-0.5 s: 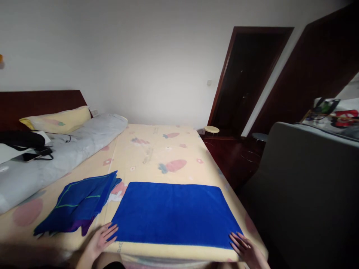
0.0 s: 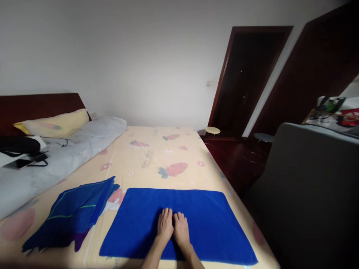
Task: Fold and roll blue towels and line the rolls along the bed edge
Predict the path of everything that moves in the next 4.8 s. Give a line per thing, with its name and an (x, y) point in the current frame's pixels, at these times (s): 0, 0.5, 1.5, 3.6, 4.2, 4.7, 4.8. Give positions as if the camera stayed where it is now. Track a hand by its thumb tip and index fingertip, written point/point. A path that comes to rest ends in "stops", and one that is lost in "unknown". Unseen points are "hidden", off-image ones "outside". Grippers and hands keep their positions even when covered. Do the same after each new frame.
blue towel: (177, 221) (177, 221) (177, 221) (177, 221) (175, 215) (170, 219) (164, 221)
left hand: (168, 221)/(174, 213) (112, 223)/(113, 219) (134, 198)/(132, 190) (174, 203)/(175, 194) (173, 193)/(175, 191) (158, 176)/(156, 181) (151, 179)/(148, 183)
right hand: (176, 222)/(171, 216) (244, 232)/(239, 227) (214, 200)/(216, 193) unknown

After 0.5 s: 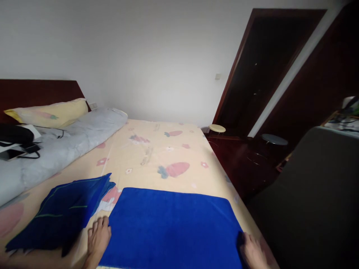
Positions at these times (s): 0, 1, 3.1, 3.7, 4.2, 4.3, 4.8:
blue towel: (174, 226) (174, 226) (174, 226) (173, 219) (167, 231) (160, 234) (150, 254)
left hand: (104, 226)/(106, 221) (129, 199)/(128, 190) (173, 207)/(174, 197) (172, 196)/(174, 194) (157, 180)/(153, 186) (148, 185)/(144, 189) (101, 207)/(104, 198)
right hand: (248, 245)/(243, 238) (216, 206)/(219, 198) unknown

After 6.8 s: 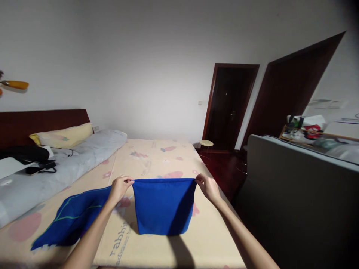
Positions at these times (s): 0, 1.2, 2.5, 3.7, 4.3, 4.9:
blue towel: (164, 205) (169, 214) (168, 226) stops
left hand: (136, 182)/(134, 181) (139, 241)/(141, 247) (140, 251)/(145, 239) (135, 247)/(141, 230) (156, 227)/(161, 214) (167, 206)/(170, 196)
right hand: (196, 180)/(196, 180) (200, 241)/(199, 242) (197, 252)/(193, 243) (193, 239)/(194, 228) (185, 225)/(185, 215) (170, 208)/(168, 198)

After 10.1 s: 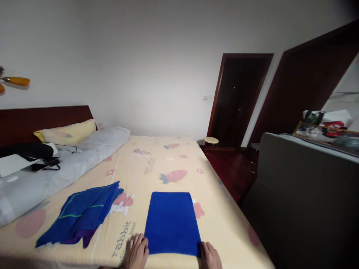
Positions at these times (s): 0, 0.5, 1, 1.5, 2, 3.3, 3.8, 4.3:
left hand: (144, 247)/(149, 245) (166, 254)/(169, 241) (141, 258)/(150, 245) (140, 250)/(146, 247) (149, 247)/(156, 240) (140, 239)/(144, 232) (162, 254)/(167, 237) (142, 248)/(152, 235)
right hand: (203, 248)/(200, 248) (178, 254)/(174, 249) (199, 258)/(194, 248) (200, 252)/(198, 250) (195, 252)/(189, 246) (200, 240)/(198, 234) (187, 253)/(179, 238) (201, 249)/(193, 238)

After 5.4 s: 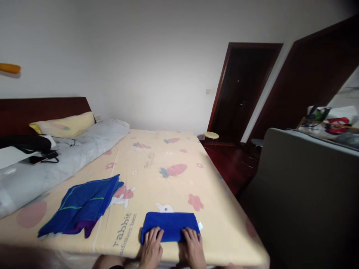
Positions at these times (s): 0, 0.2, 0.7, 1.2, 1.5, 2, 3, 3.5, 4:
blue towel: (171, 226) (171, 227) (168, 232) (170, 235) (168, 233) (171, 231) (172, 227) (171, 230) (192, 213)
left hand: (155, 247)/(163, 231) (142, 243)/(150, 228) (141, 238)/(146, 230) (146, 234)/(152, 223) (161, 246)/(168, 229) (140, 242)/(149, 227) unknown
right hand: (190, 247)/(181, 230) (200, 246)/(191, 230) (196, 238)/(192, 233) (193, 237)/(186, 224) (176, 246)/(170, 231) (197, 240)/(190, 227) (177, 225)/(174, 214) (175, 227)/(173, 216) (205, 196)/(196, 189)

